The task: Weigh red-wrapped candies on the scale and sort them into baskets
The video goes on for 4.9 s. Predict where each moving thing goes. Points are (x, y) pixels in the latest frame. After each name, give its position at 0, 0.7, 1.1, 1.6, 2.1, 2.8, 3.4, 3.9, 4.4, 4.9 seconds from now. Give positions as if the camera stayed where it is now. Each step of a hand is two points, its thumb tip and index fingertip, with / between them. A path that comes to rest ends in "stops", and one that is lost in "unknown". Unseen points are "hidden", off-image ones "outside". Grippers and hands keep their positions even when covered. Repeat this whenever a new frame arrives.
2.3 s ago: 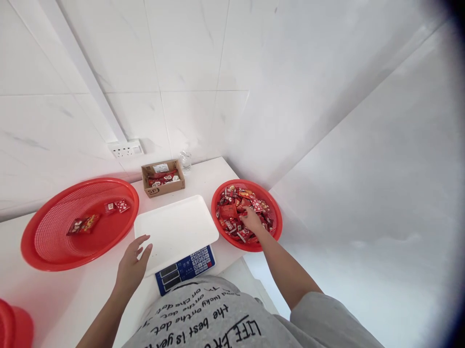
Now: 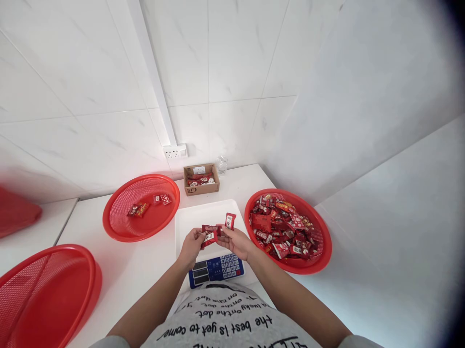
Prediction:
dark red candy packet: (209, 229) (208, 231) (206, 230) (206, 228) (201, 227) (198, 219) stops
red candy packet with white label: (230, 221) (221, 234) (224, 233) (225, 232) (219, 225) stops
left hand: (209, 230)/(206, 232) (211, 241)/(205, 233) (205, 246)/(206, 231) (210, 245)/(212, 231) (224, 237)/(222, 223) (221, 226)/(216, 215) (217, 228)/(214, 217) (170, 234)/(162, 224) (143, 241)/(138, 236) (123, 240)/(107, 241)
right hand: (222, 226)/(217, 226) (221, 232)/(218, 233) (225, 234)/(223, 233) (229, 235)/(228, 241) (242, 235)/(238, 234) (256, 237)/(252, 234) stops

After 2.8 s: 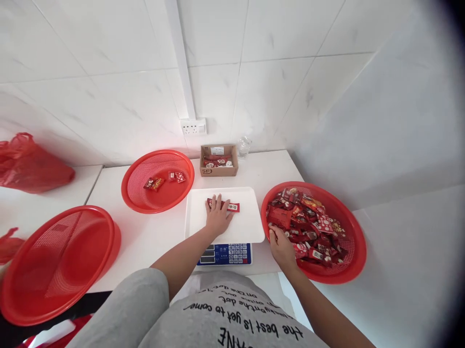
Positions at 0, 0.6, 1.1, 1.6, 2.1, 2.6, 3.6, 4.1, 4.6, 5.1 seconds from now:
red plastic basket: (158, 181) (158, 181) (158, 181) (158, 181) (158, 181) (157, 181) (94, 199) (69, 205) stops
red plastic basket: (58, 264) (58, 264) (58, 264) (58, 264) (58, 264) (58, 264) (89, 295) (127, 237) (145, 196) (156, 179)
left hand: (234, 213)/(230, 201) (229, 214)/(227, 203) (181, 213)/(174, 202) (156, 215)/(151, 209) (137, 211)/(125, 209) (133, 214)/(142, 204) (114, 221)/(110, 218) (99, 220)/(90, 211) (127, 215)/(111, 204) (151, 203)/(139, 196)

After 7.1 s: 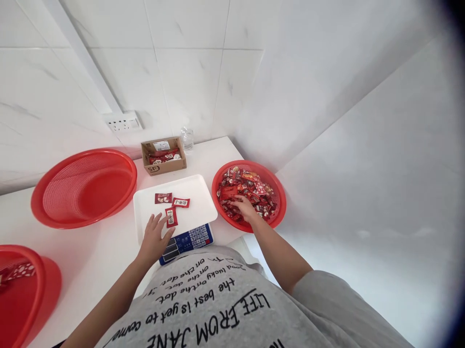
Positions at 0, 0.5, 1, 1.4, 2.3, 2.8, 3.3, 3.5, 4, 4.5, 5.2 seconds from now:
red candy packet with white label: (171, 217) (171, 217) (171, 217) (171, 217) (171, 217) (171, 217) (171, 217) (171, 217) (167, 215) (139, 201) (94, 178)
plain red snack packet: (229, 192) (229, 192) (231, 190) (196, 211) (153, 212) (163, 206) (152, 205) (113, 192) (108, 205) stops
red candy packet with white emblem: hidden hidden hidden (206, 225) (183, 215) (183, 215) (183, 215) (183, 215) (183, 215) (183, 215) hidden
left hand: (172, 228)/(169, 218) (168, 229)/(167, 219) (182, 224)/(180, 212) (193, 219)/(193, 204) (180, 219)/(167, 202) (170, 214)/(158, 198) (150, 205)/(151, 200) (96, 188)/(112, 185) (168, 219)/(168, 209) (129, 193)/(121, 183) (189, 213)/(184, 201)
right hand: (231, 202)/(232, 197) (234, 198)/(235, 196) (239, 196)/(242, 193) (206, 212)/(208, 207) (220, 205)/(217, 201) (224, 208)/(221, 204) stops

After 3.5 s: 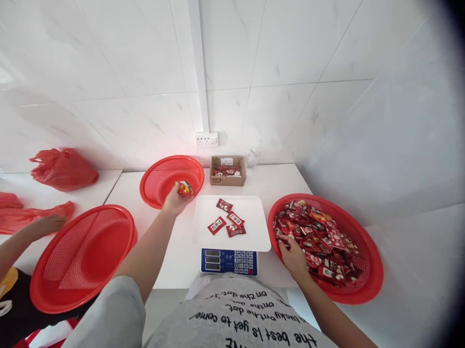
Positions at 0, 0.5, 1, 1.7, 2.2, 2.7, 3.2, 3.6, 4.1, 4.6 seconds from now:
dark red candy packet: (225, 205) (225, 205) (225, 205) (224, 212) (216, 207) (210, 203) (163, 188) stops
red candy packet with white label: (235, 218) (235, 218) (235, 218) (238, 223) (242, 227) (211, 213) hidden hidden hidden hidden
red candy packet with white label: (217, 225) (220, 223) (203, 203) (180, 175) stops
plain red snack packet: (185, 189) (179, 196) stops
red candy packet with white emblem: (235, 230) (235, 230) (235, 230) hidden hidden (214, 216) (183, 185) stops
red candy packet with white lettering: hidden hidden hidden hidden hidden hidden (283, 241) (258, 239) (222, 219) (220, 218)
left hand: (181, 183)/(189, 183) (221, 228)/(222, 218) (199, 193)/(196, 184) (242, 230)/(238, 217) (235, 228)/(237, 223) (212, 204)/(212, 207) (182, 185)/(184, 187) (248, 239)/(249, 237) (227, 229)/(225, 224) (223, 234)/(210, 222)
right hand: (280, 240)/(277, 237) (281, 241)/(278, 237) (280, 241)/(277, 237) (280, 241)/(277, 238) (280, 242)/(277, 239) (280, 242)/(277, 239) (282, 242)/(279, 236) (264, 236)/(261, 228) (285, 239)/(285, 226) (278, 242)/(277, 236)

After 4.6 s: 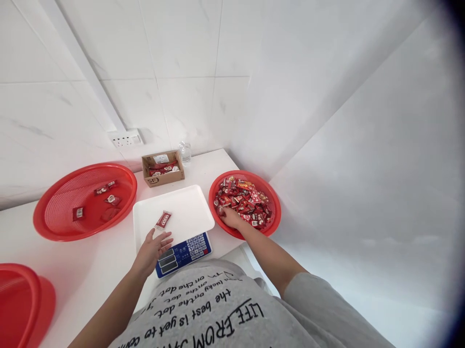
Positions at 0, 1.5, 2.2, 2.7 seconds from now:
red patterned snack packet: hidden (225, 207) (173, 225) (176, 226)
red candy packet: hidden hidden (196, 200) (225, 208)
left hand: (168, 233)/(153, 228) (180, 234)/(174, 229) (161, 239)/(163, 233) (175, 235)/(178, 222)
right hand: (221, 218)/(219, 214) (224, 201)/(224, 203) (195, 194)/(198, 194) (222, 209)/(224, 200)

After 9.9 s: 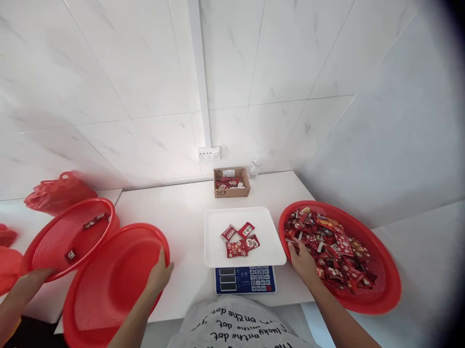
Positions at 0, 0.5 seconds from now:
red plastic basket: (116, 285) (159, 225)
left hand: (169, 260)/(160, 249) (189, 240)/(188, 227)

